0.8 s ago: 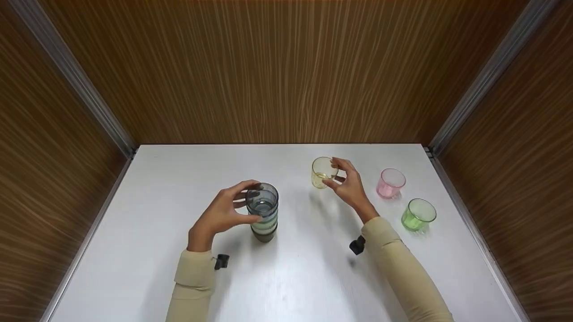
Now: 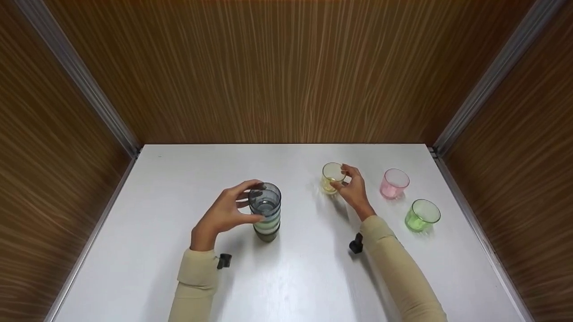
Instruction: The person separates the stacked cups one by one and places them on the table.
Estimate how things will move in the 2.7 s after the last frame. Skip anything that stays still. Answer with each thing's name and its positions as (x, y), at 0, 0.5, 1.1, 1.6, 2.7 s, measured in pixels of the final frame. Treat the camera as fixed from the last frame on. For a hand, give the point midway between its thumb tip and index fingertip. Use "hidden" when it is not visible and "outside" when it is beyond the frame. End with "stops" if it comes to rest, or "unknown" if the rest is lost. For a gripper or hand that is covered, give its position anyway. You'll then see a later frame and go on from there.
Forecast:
right hand: (341, 172) (341, 173) (341, 174) (345, 170) (310, 177)

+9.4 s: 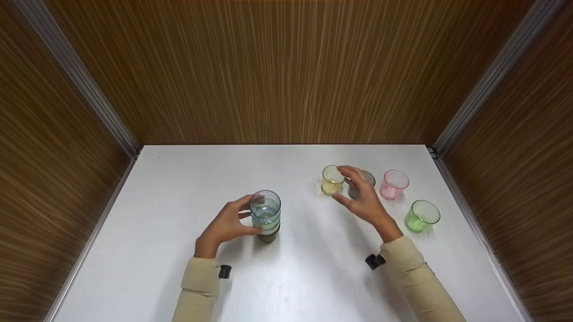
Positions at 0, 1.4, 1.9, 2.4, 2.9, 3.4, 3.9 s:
blue glass cup: (266, 207) (266, 207) (265, 207) (266, 207) (267, 207) (267, 207) (273, 196)
right hand: (339, 180) (274, 202) (271, 202) (272, 203) (272, 203) (272, 202) (282, 190)

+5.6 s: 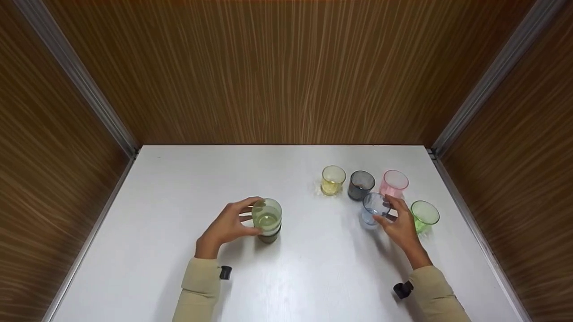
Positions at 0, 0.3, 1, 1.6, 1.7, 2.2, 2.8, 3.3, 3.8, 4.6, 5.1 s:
right hand: (384, 203) (385, 205) (387, 207) (379, 197) (375, 196) (350, 195) (323, 193) (297, 201) (282, 207) (274, 211) (274, 210)

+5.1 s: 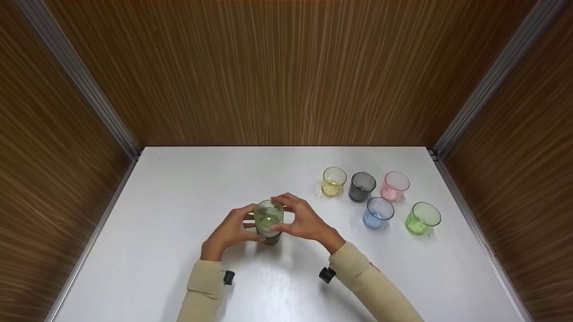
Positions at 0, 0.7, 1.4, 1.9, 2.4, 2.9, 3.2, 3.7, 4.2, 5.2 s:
pale green glass cup: (269, 216) (277, 203) (313, 199) (325, 204) (329, 208) stops
right hand: (274, 212) (284, 200) (319, 195) (330, 199) (335, 203) (337, 205) (338, 205) (338, 204) (336, 197) (321, 201)

